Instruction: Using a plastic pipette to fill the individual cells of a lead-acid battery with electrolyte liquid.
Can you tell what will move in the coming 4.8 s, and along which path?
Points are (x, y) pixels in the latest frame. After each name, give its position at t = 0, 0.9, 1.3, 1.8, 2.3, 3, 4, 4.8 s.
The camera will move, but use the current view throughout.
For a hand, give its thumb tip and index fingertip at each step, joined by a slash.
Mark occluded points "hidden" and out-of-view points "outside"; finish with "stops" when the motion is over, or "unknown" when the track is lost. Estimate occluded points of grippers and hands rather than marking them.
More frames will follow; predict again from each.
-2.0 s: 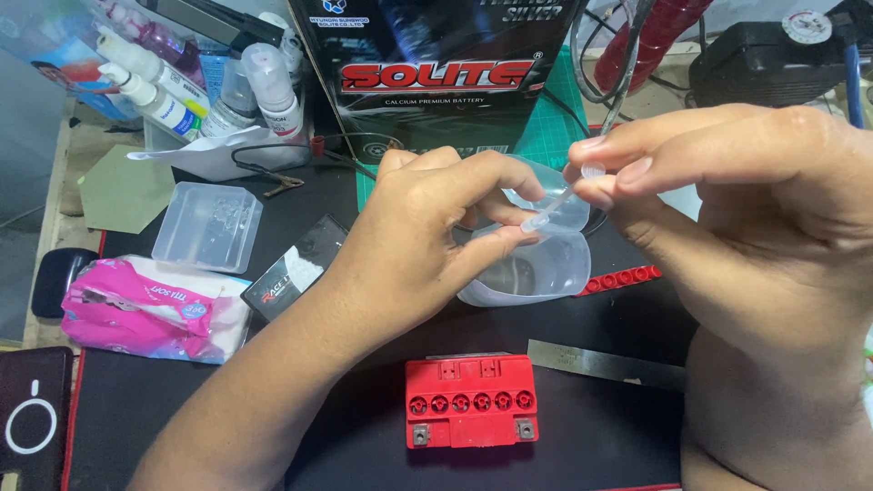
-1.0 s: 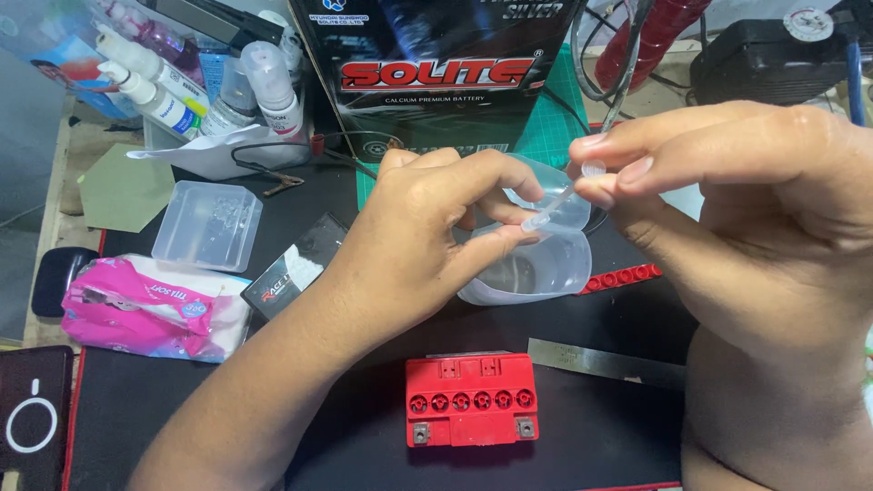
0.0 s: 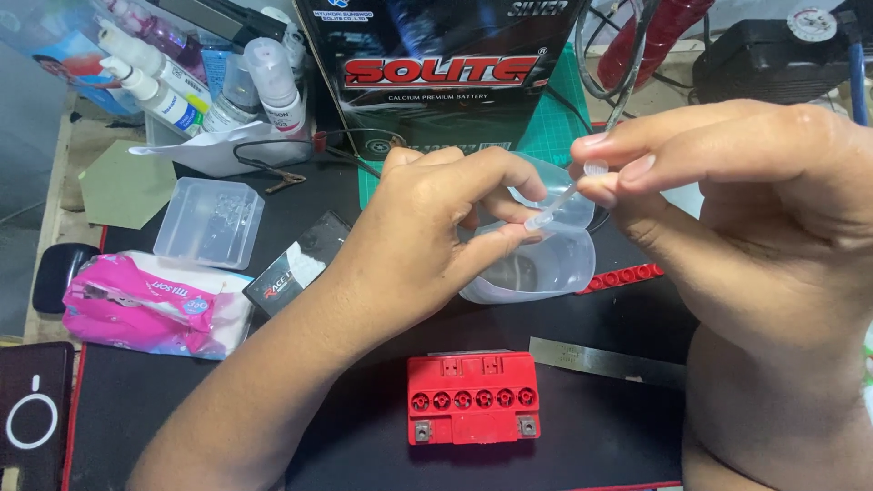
clear plastic syringe pipette: (548, 211) (548, 211) (548, 211) (582, 247) (706, 434) (430, 411) (420, 412) (425, 441)
left hand: (542, 237)/(532, 212) (542, 234)/(531, 212) (540, 235)/(529, 214) (568, 258)/(562, 242) (608, 459)/(621, 463) (428, 431)/(414, 429) (431, 422)/(417, 424) (436, 416)/(429, 409)
right hand: (578, 186)/(634, 185) (585, 181)/(626, 192) (585, 188)/(630, 191) (611, 273)/(681, 243) unknown

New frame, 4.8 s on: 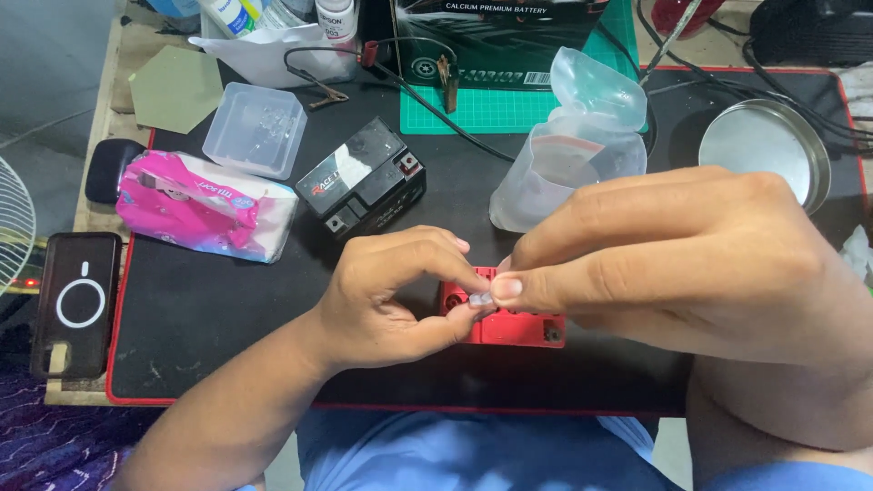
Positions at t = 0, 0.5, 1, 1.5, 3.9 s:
clear plastic syringe pipette: (483, 297) (476, 298) (473, 300) (472, 303) (595, 96)
left hand: (481, 300)/(479, 287) (485, 305)/(477, 287) (483, 302)/(475, 290) (484, 307)/(479, 291) (585, 119)/(616, 32)
right hand: (540, 314)/(500, 294) (559, 305)/(501, 295) (551, 305)/(492, 295) (551, 313)/(494, 305) (605, 101)/(609, 100)

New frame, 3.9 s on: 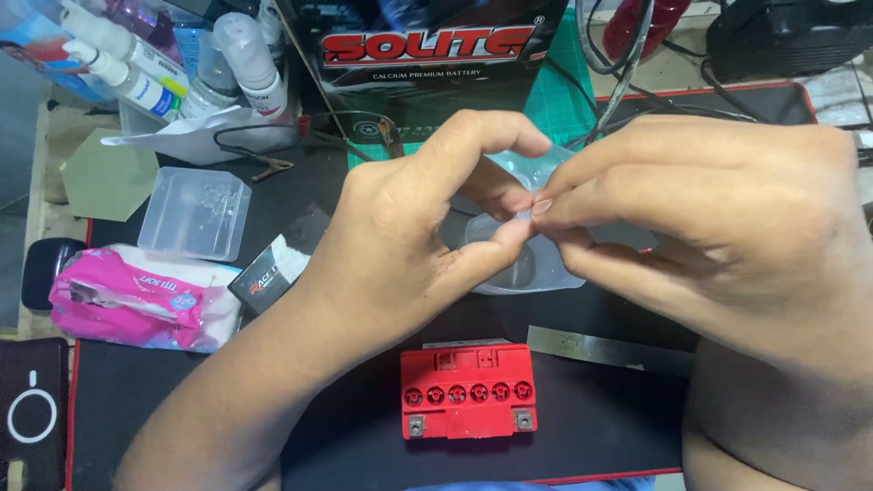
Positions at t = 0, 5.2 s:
clear plastic syringe pipette: (525, 215) (548, 208)
left hand: (522, 230)/(537, 153) (534, 231)/(523, 199)

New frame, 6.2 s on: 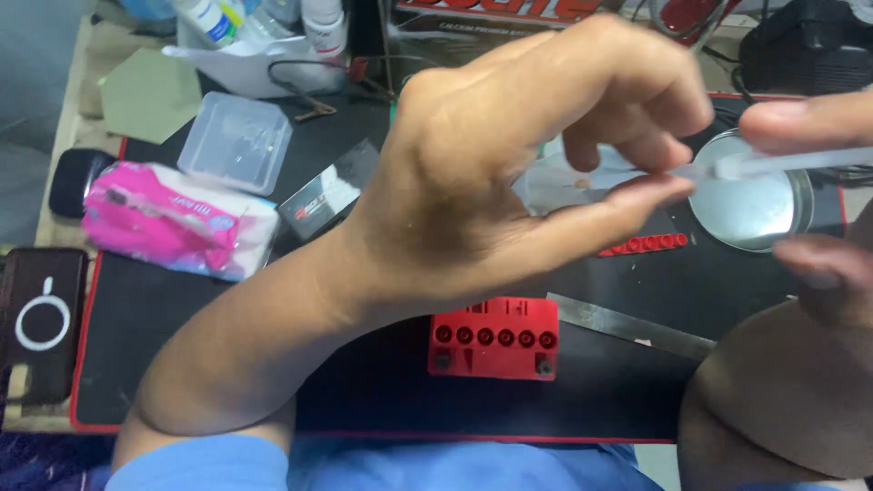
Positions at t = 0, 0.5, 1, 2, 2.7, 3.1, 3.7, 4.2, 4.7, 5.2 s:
clear plastic syringe pipette: (730, 168) (593, 269) (459, 300) (439, 324) (451, 331) (453, 332) (444, 341) (443, 342) (445, 348) (448, 347)
left hand: (676, 160)/(669, 121) (464, 250)/(432, 217) (375, 323)/(354, 287) (448, 292)/(440, 248) (479, 321)/(468, 262) (487, 334)/(493, 221) (484, 343)/(523, 210) (484, 354)/(511, 218) (488, 368)/(508, 237) (492, 386)/(512, 249)
right hand: (771, 226)/(756, 124) (551, 314)/(630, 231) (463, 336)/(494, 259) (461, 347)/(453, 313) (463, 341)/(463, 284) (462, 336)/(469, 292) (461, 336)/(473, 299) (471, 335)/(485, 295) (473, 350)/(478, 307) (476, 345)/(476, 324)

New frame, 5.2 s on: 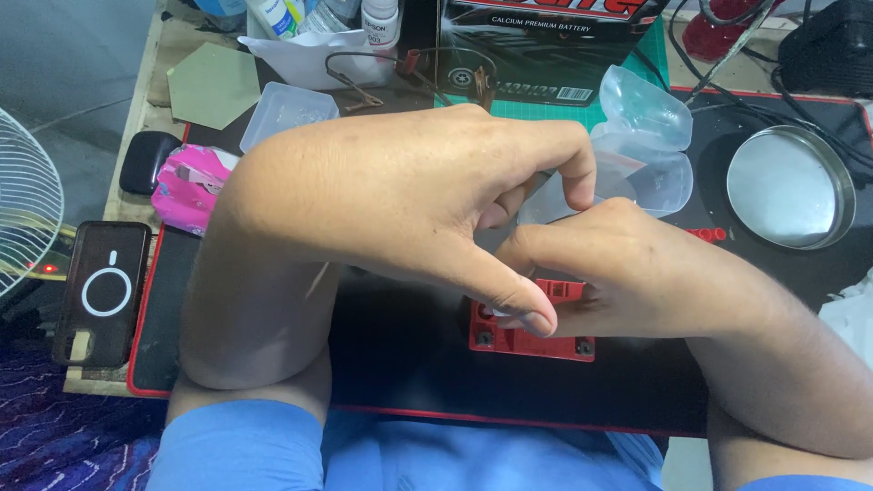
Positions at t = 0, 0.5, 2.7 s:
clear plastic syringe pipette: (498, 314) (496, 314) (689, 176)
left hand: (551, 337)/(567, 217) (542, 343)/(556, 208) (613, 182)/(608, 108)
right hand: (519, 321)/(521, 298) (516, 323)/(543, 309) (756, 205)/(747, 169)

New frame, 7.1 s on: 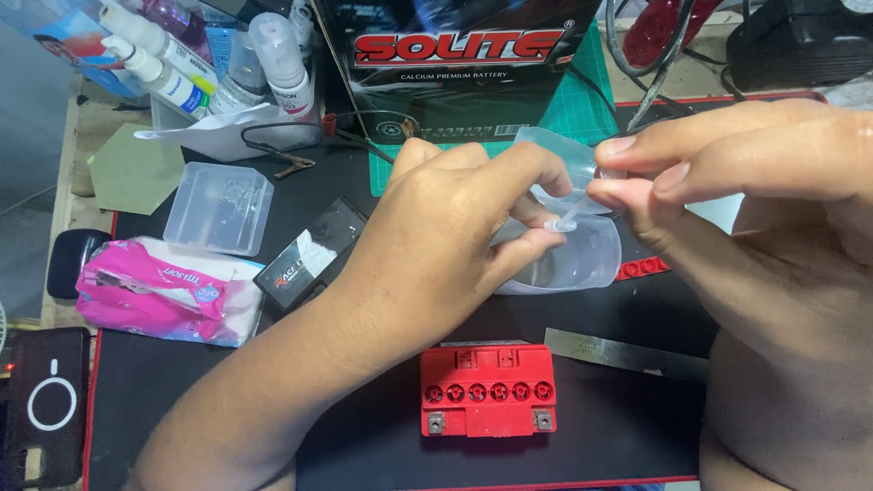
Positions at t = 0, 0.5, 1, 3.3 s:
clear plastic syringe pipette: (570, 215) (572, 216) (574, 217) (553, 387)
left hand: (558, 240)/(552, 199) (559, 241)/(549, 200) (558, 242)/(553, 200) (418, 203)/(434, 182)

